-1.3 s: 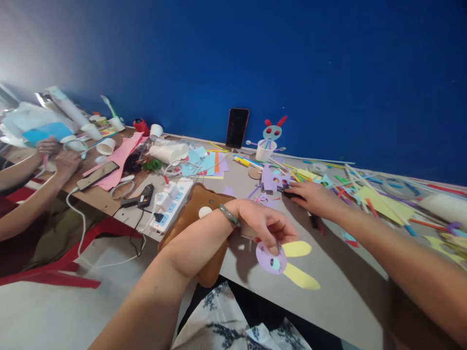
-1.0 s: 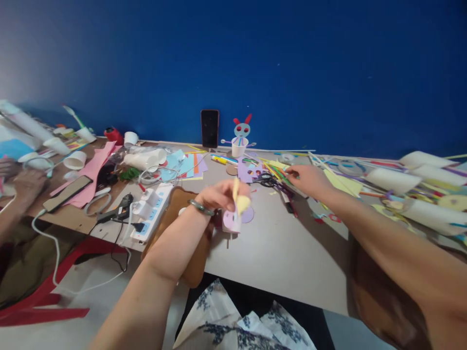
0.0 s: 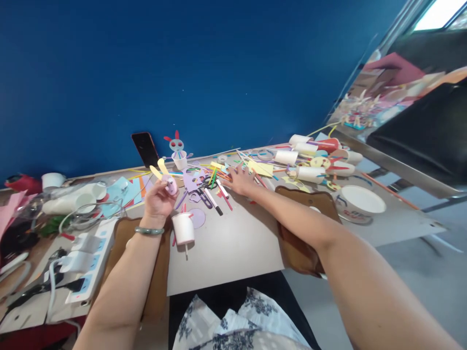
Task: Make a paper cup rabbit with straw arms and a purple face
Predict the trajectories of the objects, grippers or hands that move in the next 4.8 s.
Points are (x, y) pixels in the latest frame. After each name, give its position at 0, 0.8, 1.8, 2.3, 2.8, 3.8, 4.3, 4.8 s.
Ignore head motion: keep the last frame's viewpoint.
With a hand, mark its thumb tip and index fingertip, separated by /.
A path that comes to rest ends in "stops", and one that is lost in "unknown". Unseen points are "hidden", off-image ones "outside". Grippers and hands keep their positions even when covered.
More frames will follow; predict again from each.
cup rabbit with yellow face and red ears: (287, 157) (287, 157) (287, 157) (271, 155) (256, 152) (261, 146) stops
right hand: (219, 181)/(226, 168) (223, 190)/(222, 184) (229, 206)/(228, 196) unknown

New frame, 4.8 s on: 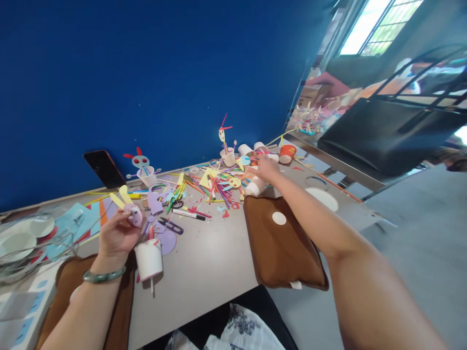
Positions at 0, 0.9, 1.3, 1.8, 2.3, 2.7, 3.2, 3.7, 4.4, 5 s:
purple paper rabbit face with yellow ears: hidden (122, 205) (121, 205) (125, 203) (127, 203) (128, 204) (129, 205) (130, 204) (133, 204) (159, 250)
white paper cup with straw arms: (149, 259) (149, 259) (149, 259) (149, 259) (141, 268) (141, 277) (146, 251) stops
yellow paper sheet: (209, 178) (209, 178) (209, 178) (209, 178) (209, 178) (209, 178) (209, 174) (219, 167) (217, 162) (198, 177)
white marker with black cap: (190, 214) (190, 214) (184, 212) (177, 210) (180, 210) (180, 210) (180, 210) (180, 210) (180, 210) hidden
right hand: (243, 170)/(253, 159) (194, 196)/(191, 195) (175, 210)/(178, 209) (183, 210)/(185, 209) (145, 250)/(149, 242) (152, 276)/(155, 265) (194, 195)/(196, 188) (218, 175)/(220, 173) (218, 169)/(219, 168) (169, 208)/(163, 202)

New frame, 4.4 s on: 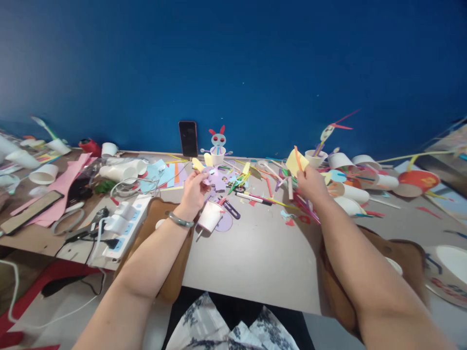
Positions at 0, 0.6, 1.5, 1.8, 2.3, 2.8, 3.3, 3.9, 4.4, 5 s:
purple paper rabbit face with yellow ears: (210, 176) (234, 226) (222, 244) (223, 244) (225, 241) (222, 185) (216, 179) (221, 178) (217, 176) (225, 190)
yellow glue stick: hidden (198, 168) (227, 168) (233, 169) (233, 175) (237, 171) (235, 187) (243, 188) (244, 189) (238, 194)
yellow paper sheet: (296, 162) (271, 172) stops
purple paper scrap with cutouts: (221, 181) (221, 181) (233, 177) (237, 175) stops
left hand: (210, 174)/(203, 176) (238, 225)/(236, 218) (217, 249)/(228, 236) (213, 251)/(233, 237) (221, 247)/(235, 235) (219, 181)/(220, 178) (218, 178)/(202, 156) (226, 180)/(217, 169) (221, 177)/(218, 176) (226, 191)/(229, 191)
right hand: (298, 171)/(297, 170) (229, 192)/(224, 184) (230, 169)/(231, 168) (235, 173)/(235, 172) (234, 176)/(235, 176) (238, 169)/(233, 177) (238, 193)/(238, 193) (242, 193)/(242, 189) (244, 196)/(244, 190) (238, 201)/(235, 190)

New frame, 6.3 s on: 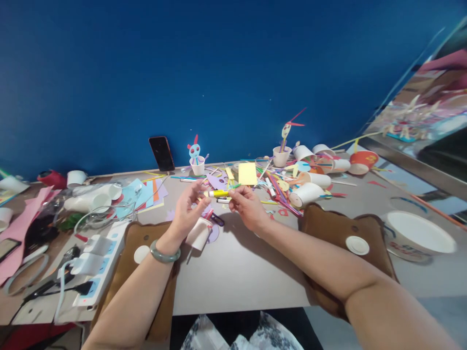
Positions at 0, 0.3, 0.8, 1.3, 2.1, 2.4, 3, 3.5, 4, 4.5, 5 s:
yellow glue stick: (218, 194) (212, 202) (215, 203) (216, 204) (214, 206) (214, 209) (210, 204) stops
left hand: (212, 198)/(202, 185) (207, 193)/(205, 194) (209, 194)/(209, 194) (212, 194)/(212, 199) (213, 195)/(218, 200) (213, 197)/(218, 201) (205, 192)/(209, 198) (212, 198)/(214, 199) stops
right hand: (228, 190)/(234, 196) (220, 219)/(220, 221) (221, 214)/(221, 209) (223, 215)/(215, 206) (224, 217)/(213, 202) (225, 217)/(214, 204) (214, 219)/(213, 202) (218, 213)/(216, 215) (220, 215)/(219, 217) (223, 209)/(221, 213) (221, 203)/(221, 222)

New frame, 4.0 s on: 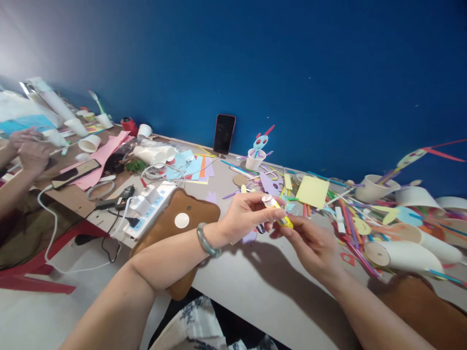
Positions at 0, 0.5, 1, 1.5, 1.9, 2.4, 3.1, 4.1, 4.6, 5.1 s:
yellow glue stick: (279, 212) (279, 209) (278, 209) (277, 209) (279, 211) (280, 211) (265, 203) (250, 191) (249, 185) (249, 183)
black-handled scissors: hidden hidden hidden hidden hidden hidden hidden hidden (265, 191) (273, 182)
black thread snips: (257, 224) (257, 224) (257, 224) (257, 224) (257, 224) (257, 224) (257, 224) (266, 223) (269, 228) (269, 228)
left hand: (290, 213)/(284, 208) (288, 209)/(284, 205) (292, 207)/(283, 209) (288, 206)/(283, 204) (291, 214)/(285, 206) (275, 198)/(284, 199) (266, 183)/(268, 193) (260, 180)/(261, 181) (257, 179)/(256, 182) (254, 183)/(255, 180)
right hand: (282, 227)/(275, 227) (289, 222)/(280, 224) (289, 215)/(276, 234) (291, 212)/(274, 232) (285, 219)/(274, 219) (284, 213)/(275, 221) (278, 212)/(265, 220) (266, 225)/(269, 225) (268, 196)/(267, 194) (271, 183)/(274, 189)

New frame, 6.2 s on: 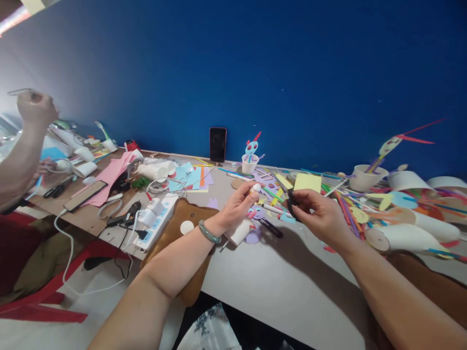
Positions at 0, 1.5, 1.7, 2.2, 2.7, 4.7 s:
yellow glue stick: (255, 192) (264, 200) (264, 200) (263, 202) (260, 200) (248, 192)
black-handled scissors: (291, 197) (290, 209) (290, 210) (292, 208) (292, 204) (283, 217)
left hand: (259, 191)/(264, 187) (267, 201)/(266, 203) (267, 201)/(265, 205) (266, 200)/(270, 203) (258, 194)/(264, 201) (250, 179)/(254, 183)
right hand: (284, 203)/(286, 199) (277, 219)/(293, 219) (281, 218)/(291, 216) (284, 211)/(297, 216) (294, 211)/(301, 212) (323, 194)/(338, 200)

